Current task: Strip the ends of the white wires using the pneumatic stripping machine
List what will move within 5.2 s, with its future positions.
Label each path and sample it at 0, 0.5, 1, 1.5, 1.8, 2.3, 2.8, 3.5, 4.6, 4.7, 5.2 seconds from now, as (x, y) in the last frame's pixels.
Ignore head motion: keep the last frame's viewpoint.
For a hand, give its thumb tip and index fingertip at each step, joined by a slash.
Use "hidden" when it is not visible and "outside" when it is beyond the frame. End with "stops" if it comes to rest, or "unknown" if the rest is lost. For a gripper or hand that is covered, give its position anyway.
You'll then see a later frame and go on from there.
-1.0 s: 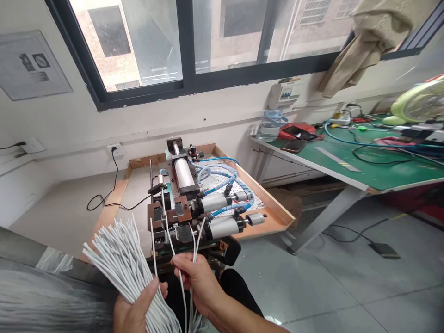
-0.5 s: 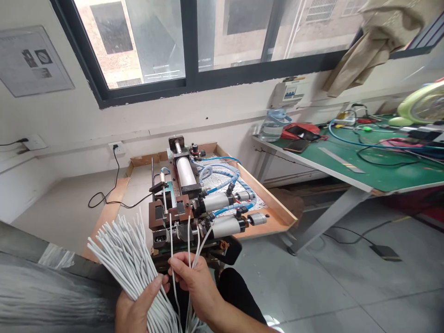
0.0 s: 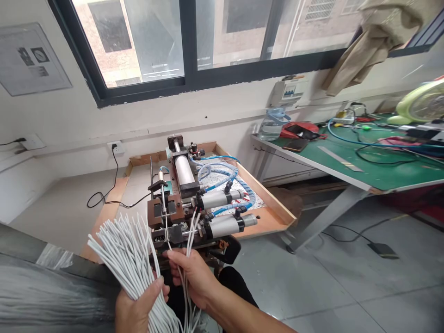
large bundle of white wires: (135, 271) (136, 269) (137, 262) (142, 264) (138, 268) (134, 270) (133, 270) (132, 264) (141, 260) (139, 260) (134, 263)
small bunch of stripped white wires: (187, 271) (190, 274) (188, 268) (180, 268) (188, 273) (184, 271) (188, 271) (183, 282) (182, 269) (185, 269) (186, 266)
single white wire: (154, 254) (172, 249) (170, 231) (168, 233) hidden hidden hidden hidden hidden hidden hidden
single white wire: hidden hidden (153, 251) (158, 248) (172, 250) (167, 235) hidden hidden hidden hidden hidden
single white wire: hidden hidden hidden hidden hidden hidden hidden hidden (160, 245) (167, 244) (168, 232)
left hand: (162, 277)/(155, 273) (162, 276)/(157, 273) (162, 272)/(156, 267) (169, 275)/(162, 267) (163, 278)/(160, 274) (155, 274)/(153, 267) (157, 274)/(156, 267) (155, 267)/(146, 252) (163, 268)/(158, 257) (162, 268)/(158, 258) (156, 267)/(152, 263)
right hand: (168, 254)/(166, 260) (172, 252)/(173, 262) (173, 244)/(176, 257) (165, 250)/(161, 259) (171, 259)/(168, 266) (170, 251)/(168, 257) (170, 255)/(171, 266) (161, 284)/(159, 280) (163, 258)/(165, 264) (167, 255)/(169, 263) (172, 245)/(172, 254)

